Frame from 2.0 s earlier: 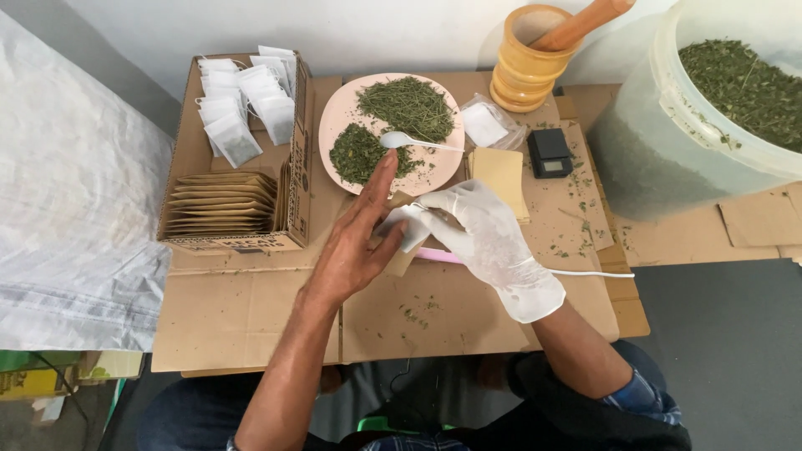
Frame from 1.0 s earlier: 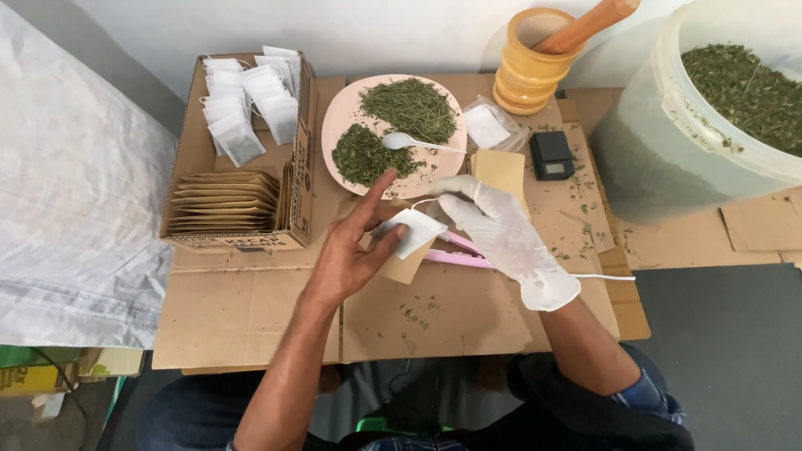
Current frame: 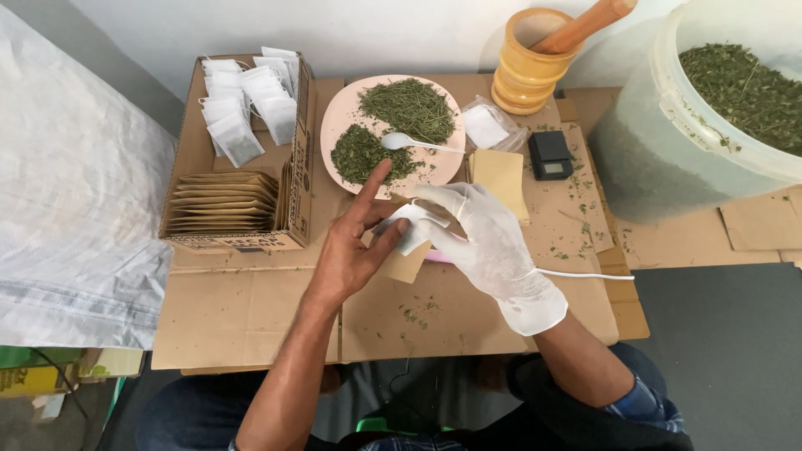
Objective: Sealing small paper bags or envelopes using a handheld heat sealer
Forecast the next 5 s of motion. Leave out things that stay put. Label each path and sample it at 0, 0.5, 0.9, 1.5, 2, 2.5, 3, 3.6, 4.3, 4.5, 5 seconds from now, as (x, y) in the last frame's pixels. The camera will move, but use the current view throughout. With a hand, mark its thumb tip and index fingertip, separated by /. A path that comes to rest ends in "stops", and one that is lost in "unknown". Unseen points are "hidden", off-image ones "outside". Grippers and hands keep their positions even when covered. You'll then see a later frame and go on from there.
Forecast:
white tea bag: (414, 227) (409, 226) (468, 179) (433, 219) (427, 223) (424, 236) (429, 252) (441, 249) (446, 270) (458, 273) (460, 265)
brown paper envelope: (402, 256) (401, 254) (388, 224) (391, 230) (394, 225) (407, 218) (411, 229) (418, 226) (425, 253) (429, 261) (436, 250)
left hand: (403, 224)/(385, 163) (407, 225)/(393, 163) (378, 222)/(349, 160) (358, 186)/(338, 127) (366, 178)/(362, 122) (382, 178)/(379, 127) (411, 199)/(404, 146) (427, 238)/(442, 204) (424, 274)/(443, 230) (432, 284)/(462, 229) (425, 258)/(458, 208)
right hand: (420, 220)/(416, 190) (418, 221)/(421, 209) (478, 175)/(484, 164) (443, 207)/(430, 198) (443, 214)/(424, 218) (439, 219)/(424, 210) (417, 226)/(414, 228) (424, 222)/(435, 227) (430, 254)/(438, 256) (437, 247)/(447, 248) (439, 245)/(455, 249)

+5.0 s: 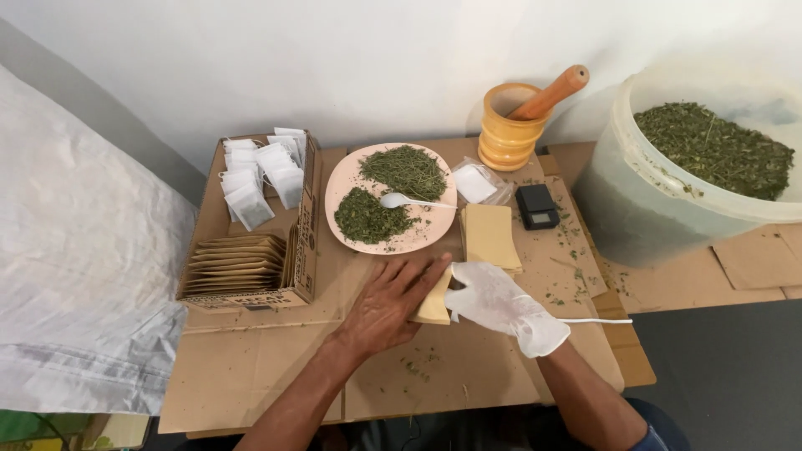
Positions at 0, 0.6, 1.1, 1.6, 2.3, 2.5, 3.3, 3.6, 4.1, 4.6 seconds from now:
white tea bag: (455, 314) hidden hidden hidden (456, 225) (453, 244) (432, 256) (433, 249) (432, 245) (429, 242)
brown paper envelope: (431, 301) (426, 300) (419, 306) (421, 300) (389, 273) (392, 274) (408, 277) (411, 273) (413, 267) (409, 261)
left hand: (421, 309)/(447, 261) (420, 304)/(437, 269) (426, 315)/(440, 275) (435, 309)/(441, 264) (401, 281)/(376, 233) (404, 286)/(375, 235) (425, 294)/(391, 242) (433, 289)/(393, 230) (434, 287)/(386, 223) (430, 275)/(378, 221)
right hand: (433, 296)/(450, 299) (431, 293)/(433, 291) (463, 296)/(462, 290) (414, 289)/(414, 278) (472, 224)/(462, 216) (472, 240)/(463, 234) (446, 252)/(441, 246) (441, 260)/(435, 242) (430, 267)/(418, 251) (438, 252)/(456, 195)

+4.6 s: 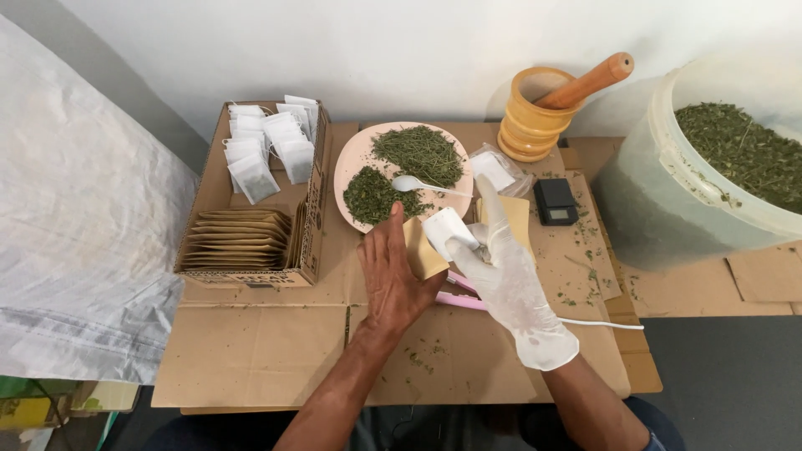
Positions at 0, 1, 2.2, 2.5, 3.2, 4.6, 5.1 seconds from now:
white tea bag: (449, 233) (432, 245) (427, 255) (420, 257) (446, 239) hidden hidden
brown paper envelope: (422, 249) (420, 256) (417, 264) (414, 266) (416, 248) (410, 253) (417, 257)
left hand: (442, 265)/(395, 206) (416, 264)/(400, 220) (422, 261)/(405, 229) (411, 260)/(406, 225) (443, 269)/(383, 225) (359, 247)/(382, 259) (363, 250)/(394, 245)
right hand: (458, 245)/(482, 184) (436, 252)/(440, 242) (421, 264)/(416, 257) (413, 268)/(409, 257) (424, 259)/(427, 241) (409, 274)/(395, 259) (391, 275)/(395, 265)

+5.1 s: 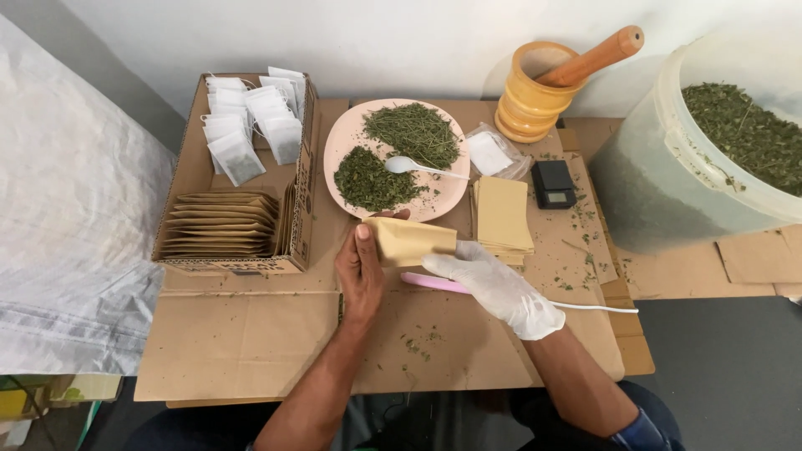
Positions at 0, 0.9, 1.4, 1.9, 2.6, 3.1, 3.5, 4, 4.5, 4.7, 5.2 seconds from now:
brown paper envelope: (411, 242) (412, 245) (420, 237) (419, 244) (418, 238) (413, 230) (405, 223) (428, 250) (423, 266) (421, 270) (419, 281)
left hand: (354, 234)/(386, 229) (365, 227)/(399, 230) (380, 228)/(392, 241) (400, 243)/(395, 235) (403, 248)/(412, 256) (411, 230)/(406, 253) (394, 242)/(396, 242) (396, 253)/(417, 236) (411, 246)/(409, 243) (405, 247)/(405, 247) (407, 247)/(408, 240)
right hand: (386, 263)/(389, 251) (406, 268)/(390, 253) (443, 264)/(447, 252) (427, 254)/(433, 253) (415, 245)/(413, 232) (441, 243)/(442, 223) (451, 222)/(470, 193) (451, 233)/(454, 236) (442, 246)/(447, 235) (440, 253)/(439, 249) (430, 250)/(423, 241)

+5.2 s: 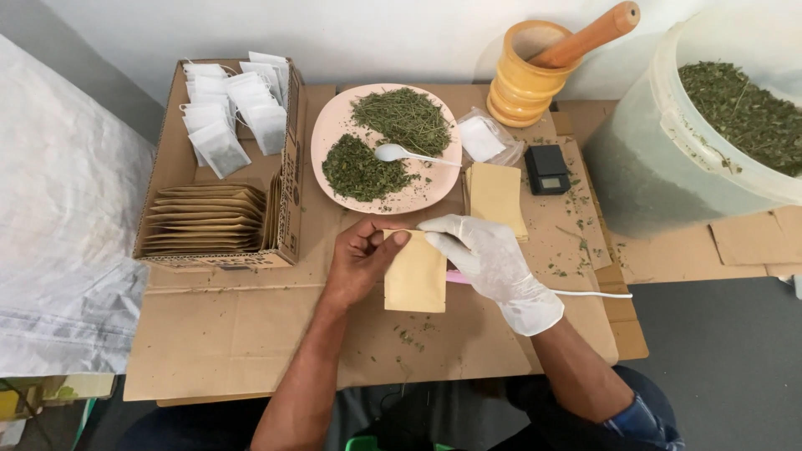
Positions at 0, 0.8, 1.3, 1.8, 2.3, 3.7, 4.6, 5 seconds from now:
brown paper envelope: (415, 271) (415, 272) (419, 257) (427, 226) (412, 215) (430, 266) (421, 262) (432, 228)
left hand: (402, 237)/(402, 229) (404, 239)/(403, 229) (397, 236)/(393, 204) (414, 244)/(415, 222) (397, 229)/(396, 213) (408, 240)/(413, 223) (400, 229)/(402, 204) (419, 254)/(427, 227)
right hand: (425, 240)/(418, 230) (424, 246)/(419, 226) (433, 227)/(431, 220) (454, 207)/(459, 178) (454, 297)/(467, 246) (443, 239)/(437, 229) (439, 238)/(428, 221) (460, 210)/(459, 180)

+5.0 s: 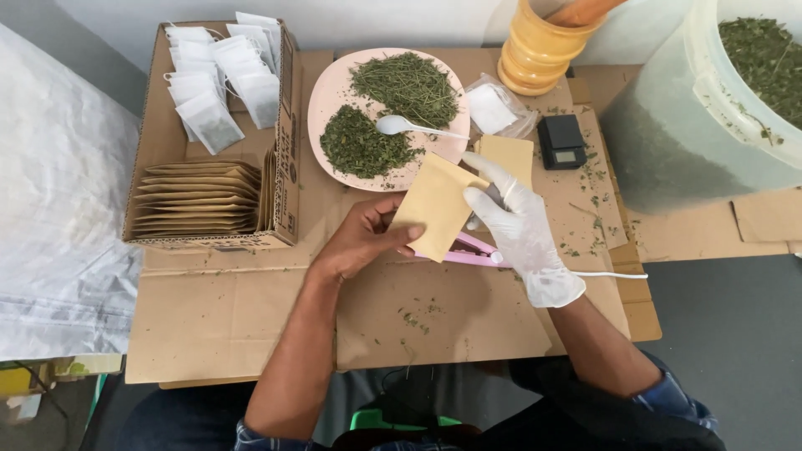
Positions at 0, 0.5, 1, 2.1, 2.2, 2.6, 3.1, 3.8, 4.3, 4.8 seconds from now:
brown paper envelope: (436, 207) (378, 164) (384, 173) (424, 214) (424, 214) (425, 216) (422, 225) (410, 240) (408, 247) (408, 248)
pink handheld heat sealer: (466, 252) (441, 244) (494, 195) (469, 206) (468, 207) (464, 207) (453, 213) (441, 215) stops
left hand: (422, 235)/(430, 206) (370, 190)/(369, 177) (374, 195)/(374, 182) (414, 233)/(419, 217) (414, 232)/(418, 217) (418, 226)/(423, 211) (406, 219)/(398, 163) (405, 216)/(409, 188) stops
right hand: (466, 187)/(465, 154) (444, 274)/(454, 221) (499, 214)/(506, 183) (466, 224)/(470, 189) (467, 223)/(471, 189) (466, 220)/(469, 192) (455, 228)/(458, 199) (447, 231)/(448, 201) stops

